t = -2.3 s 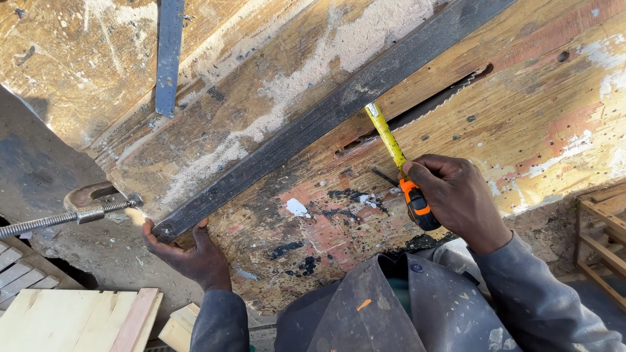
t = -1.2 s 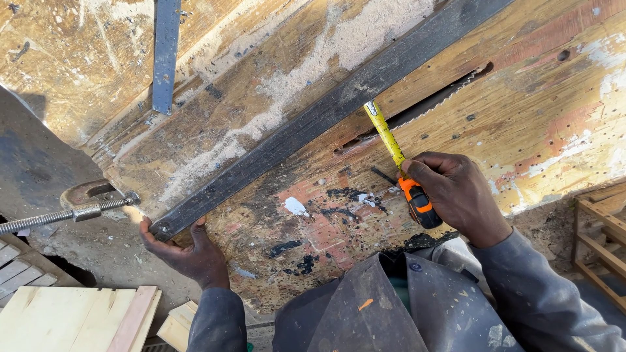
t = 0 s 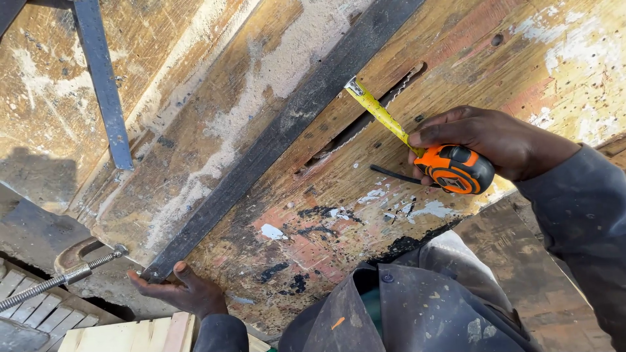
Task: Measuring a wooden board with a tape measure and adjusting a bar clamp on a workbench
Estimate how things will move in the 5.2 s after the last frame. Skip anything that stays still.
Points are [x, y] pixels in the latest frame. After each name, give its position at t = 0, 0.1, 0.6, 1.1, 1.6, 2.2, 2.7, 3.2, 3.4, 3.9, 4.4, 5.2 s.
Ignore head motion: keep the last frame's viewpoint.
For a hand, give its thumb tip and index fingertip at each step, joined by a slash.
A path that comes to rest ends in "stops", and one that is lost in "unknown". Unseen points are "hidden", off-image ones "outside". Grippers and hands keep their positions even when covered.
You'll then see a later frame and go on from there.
orange and black tape measure: [456, 169] [458, 172] [458, 172] [456, 171] [450, 159] [355, 246] [328, 276] [293, 275] [292, 288] stops
C-clamp with wing screw: [74, 266] [74, 266] [74, 266] [74, 266] [74, 266] [74, 266] [74, 266] [76, 267] [81, 263] outside outside outside
left hand: [176, 264]/[131, 278] [176, 264]/[131, 278] [175, 264]/[129, 277] [176, 266]/[129, 276] [170, 278]/[122, 290] [129, 351]/[102, 334] outside [82, 280]/[68, 273] [94, 283]/[77, 262] outside outside outside
right hand: [419, 137]/[402, 149] [419, 141]/[407, 157] [416, 139]/[409, 162] [417, 139]/[406, 158] [417, 149]/[406, 162] [296, 304]/[294, 296] outside/[267, 342] outside outside outside outside outside

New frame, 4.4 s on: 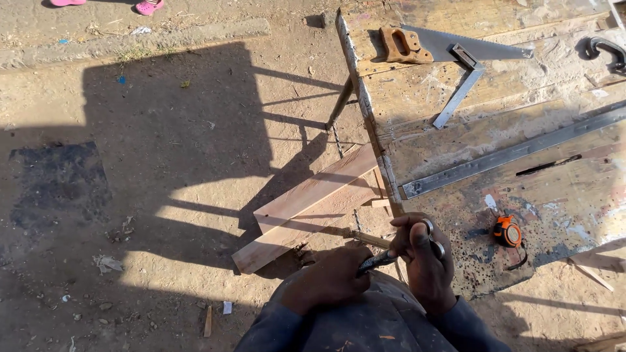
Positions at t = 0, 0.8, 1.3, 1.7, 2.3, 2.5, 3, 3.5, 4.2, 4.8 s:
C-clamp with wing screw: [383, 258] [430, 261] [477, 271] [462, 252] [446, 207] [437, 197] [427, 184] [422, 171] [429, 171] [435, 172]
left hand: [364, 279]/[364, 274] [409, 286]/[398, 271] [468, 314]/[447, 300] [460, 276]/[434, 271] [449, 215]/[429, 222] [439, 208]/[422, 211] [431, 193]/[417, 201] [425, 179]/[413, 189] [425, 183]/[416, 185] [427, 188]/[419, 181]
right hand: [421, 228]/[393, 224] [521, 227]/[495, 240] [571, 254]/[539, 259] [526, 242]/[502, 245] [498, 196]/[476, 203] [488, 185]/[469, 192] [477, 172]/[456, 179] [468, 156]/[447, 165] [460, 160]/[457, 150] [459, 159]/[487, 176]

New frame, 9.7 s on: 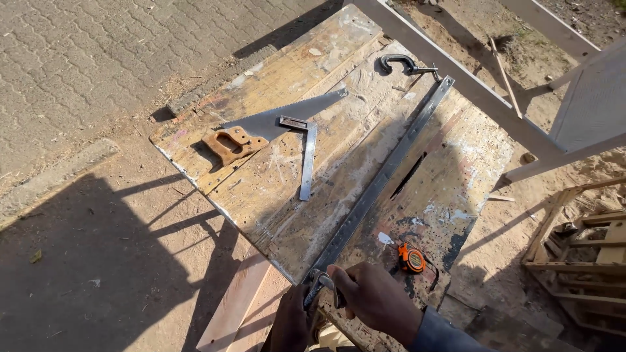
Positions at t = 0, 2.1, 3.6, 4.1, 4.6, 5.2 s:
left hand: [320, 301]/[314, 287] [337, 283]/[331, 281] unknown
right hand: [328, 268]/[346, 304] [355, 317]/[337, 290] unknown

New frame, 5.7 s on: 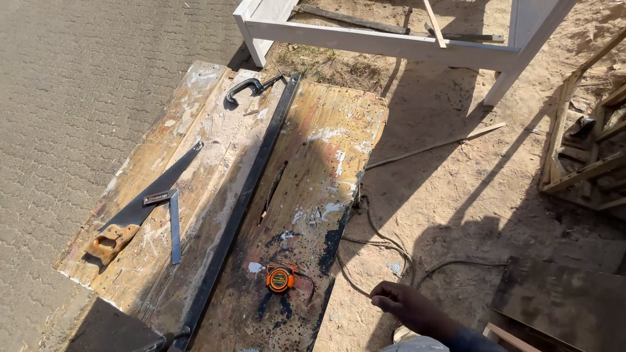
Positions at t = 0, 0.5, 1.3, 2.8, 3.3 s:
black C-clamp with T-handle: [246, 86] [246, 86] [246, 86] [330, 57] [299, 44]
right hand: [373, 294]/[374, 299] [491, 209]/[489, 214] [333, 117]/[334, 119] [331, 25]/[333, 25] [295, 15]/[299, 21]

